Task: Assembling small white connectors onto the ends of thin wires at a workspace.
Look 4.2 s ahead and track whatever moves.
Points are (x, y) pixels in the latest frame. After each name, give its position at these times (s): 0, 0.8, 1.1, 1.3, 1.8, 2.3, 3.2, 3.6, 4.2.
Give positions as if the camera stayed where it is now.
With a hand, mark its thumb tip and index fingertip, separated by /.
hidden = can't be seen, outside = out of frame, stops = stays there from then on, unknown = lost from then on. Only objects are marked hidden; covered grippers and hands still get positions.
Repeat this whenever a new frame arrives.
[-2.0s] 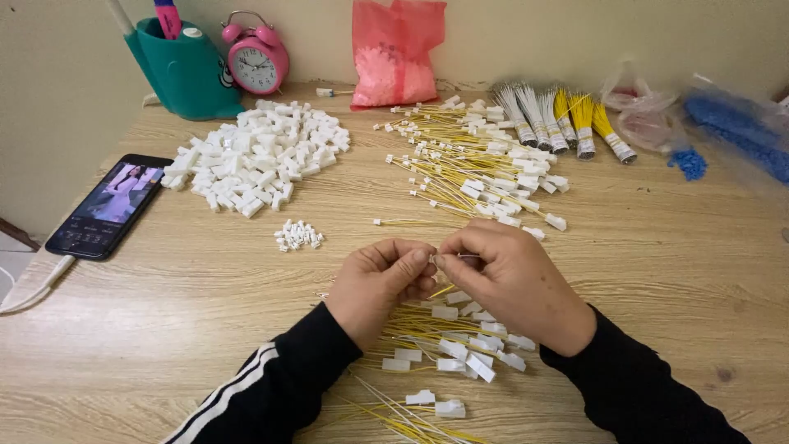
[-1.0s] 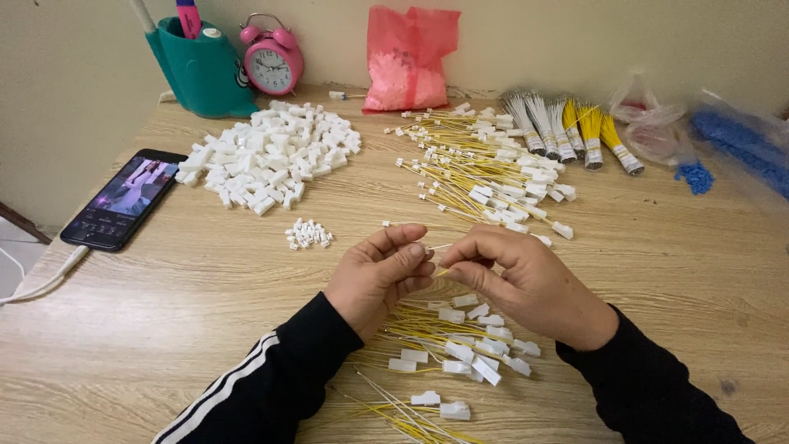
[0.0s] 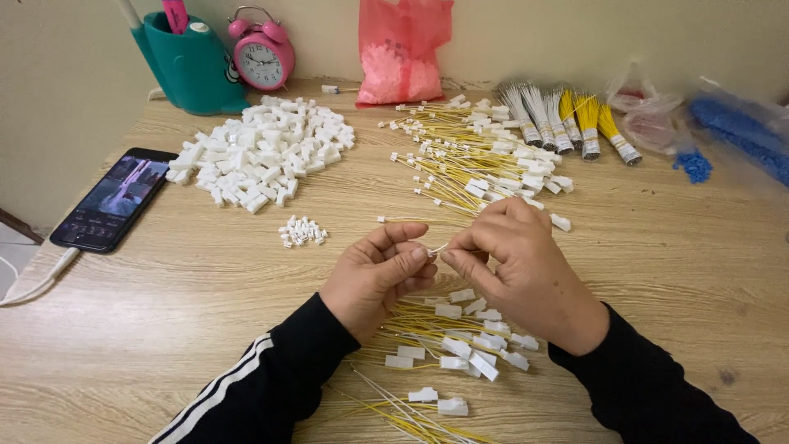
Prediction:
yellow and white wire pair with white plug: (451, 245) (448, 250) (444, 245) (444, 249) (445, 260) (436, 247) stops
yellow and white wire pair with white plug: hidden hidden hidden hidden hidden (422, 303) (461, 263) (465, 267) (476, 253)
small white connector: (432, 253) (432, 255) (428, 249) (429, 254) (432, 260) (420, 249) (399, 229) stops
left hand: (421, 251)/(422, 232) (423, 255)/(425, 235) (419, 250)/(419, 228) (419, 254)/(422, 232) (423, 259)/(423, 239) (411, 228)/(398, 209) (423, 281)/(429, 281) (426, 297)/(436, 289) (420, 276)/(431, 276)
right hand: (447, 250)/(452, 263) (441, 257)/(450, 263) (442, 255)/(444, 258) (440, 259)/(443, 267) (441, 260)/(450, 270) (458, 304)/(457, 297) (512, 262)/(510, 259) (528, 253)/(525, 244) (545, 245)/(540, 231)

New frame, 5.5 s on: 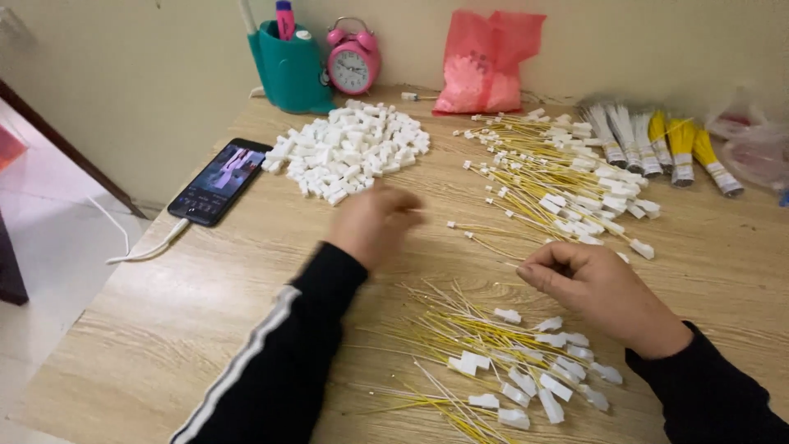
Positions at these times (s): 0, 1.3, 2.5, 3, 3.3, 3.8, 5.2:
yellow and white wire pair with white plug: (542, 269) (544, 268) (558, 270) stops
small white connector: hidden hidden (514, 263) (509, 261) (504, 262) (504, 263) (495, 265)
left hand: (422, 216)/(420, 206) (385, 215)/(387, 206) (508, 271)/(510, 256) (506, 264)/(510, 255) (497, 263)/(502, 252) (502, 265)/(500, 248) (492, 265)/(494, 245)
right hand: (522, 271)/(524, 283) (531, 268)/(523, 270) (535, 264)/(531, 271) (532, 262)/(524, 261) (537, 261)/(527, 262) (534, 265)/(529, 268) (538, 261)/(540, 272)

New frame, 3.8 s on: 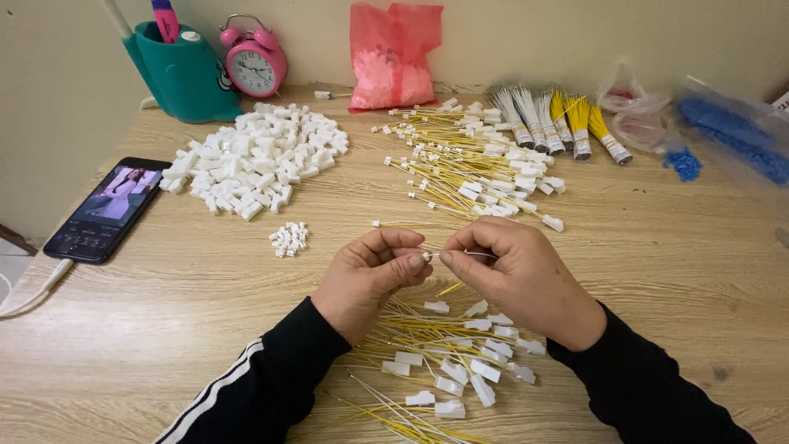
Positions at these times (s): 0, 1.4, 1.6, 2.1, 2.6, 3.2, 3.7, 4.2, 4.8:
yellow and white wire pair with white plug: (471, 255) (468, 256) (465, 261) (465, 261) (462, 263) (439, 251) stops
small white connector: (427, 257) (418, 259) (420, 263) (423, 263) (429, 265) (412, 248) (417, 251) (422, 256) (422, 258)
left hand: (424, 259)/(421, 242) (415, 260)/(416, 240) (417, 263)/(418, 242) (419, 265)/(419, 242) (428, 270)/(422, 243) (406, 251)/(406, 233) (410, 252)/(410, 234) (413, 257)/(415, 237) (414, 260)/(416, 240)
right hand: (449, 256)/(446, 259) (449, 252)/(453, 262) (443, 262)/(447, 269) (444, 262)/(450, 271) (443, 259)/(442, 270) (436, 270)/(424, 278) (438, 257)/(435, 263) (444, 252)/(449, 260) (445, 255)/(451, 265)

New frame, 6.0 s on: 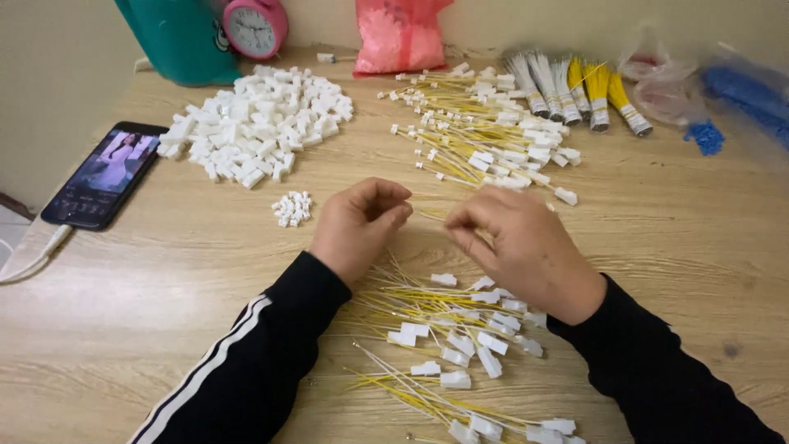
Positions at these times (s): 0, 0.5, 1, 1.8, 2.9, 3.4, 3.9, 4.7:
yellow and white wire pair with white plug: (438, 217) (435, 241) stops
yellow and white wire pair with white plug: hidden (427, 276) (458, 277) (435, 224) (470, 255) (467, 228) (454, 242) (456, 232)
left hand: (407, 213)/(409, 195) (428, 244)/(435, 236) (432, 284)/(432, 270) (411, 264)/(402, 259) (456, 261)/(463, 258) (416, 233)/(424, 231) (427, 241)/(427, 233) (396, 213)/(391, 197)
right hand: (446, 231)/(447, 232) (434, 278)/(439, 273) (489, 293)/(491, 279) (482, 222)/(478, 218) (474, 263)/(469, 252) (518, 241)/(516, 228) (486, 265)/(482, 236) (448, 231)/(445, 235)

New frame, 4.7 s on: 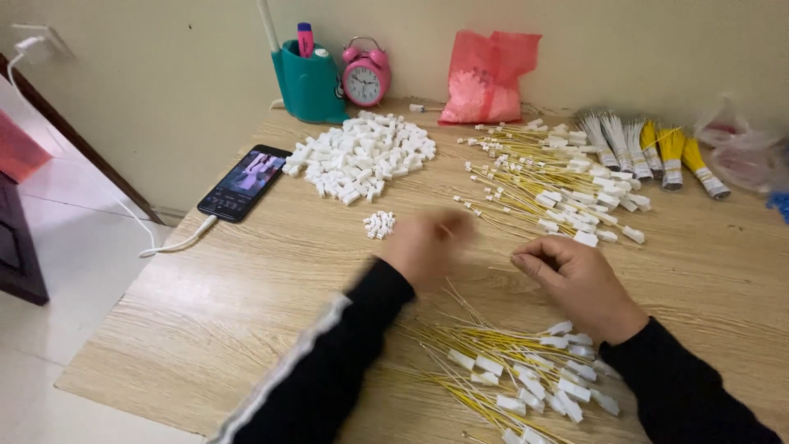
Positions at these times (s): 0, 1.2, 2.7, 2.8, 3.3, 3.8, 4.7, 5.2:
yellow and white wire pair with white plug: (524, 259) (546, 267) (560, 260) (561, 261) (557, 261) (552, 265) (535, 257) (545, 260)
left hand: (470, 237)/(465, 224) (422, 236)/(422, 232) (503, 237)/(514, 242) (504, 238)/(514, 243) (507, 241)/(517, 247) (507, 243)/(517, 249) (501, 235)/(509, 239) (502, 242)/(508, 245)
right hand: (516, 257)/(512, 260) (535, 270)/(528, 265) (545, 254)/(543, 253) (546, 253)/(545, 254) (546, 250)/(545, 253) (544, 253)/(541, 258) (536, 261)/(532, 259) (541, 253)/(541, 259)

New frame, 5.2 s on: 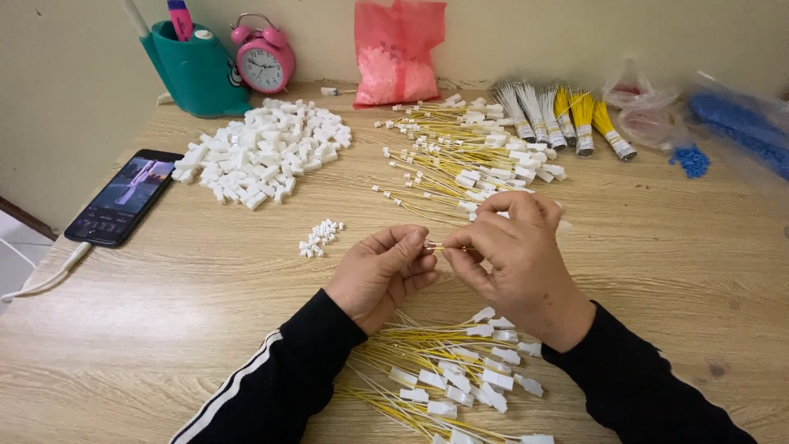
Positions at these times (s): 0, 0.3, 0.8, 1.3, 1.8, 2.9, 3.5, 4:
left hand: (417, 234)/(425, 236) (417, 236)/(424, 232) (419, 236)/(424, 230) (420, 237)/(423, 229) (425, 243)/(426, 233) (444, 277)/(455, 256) stops
right hand: (450, 245)/(450, 252) (455, 243)/(451, 252) (455, 240)/(454, 253) (453, 240)/(455, 254) (447, 244)/(453, 253) (475, 321)/(477, 313) (486, 347)/(485, 328) (482, 337)/(487, 327)

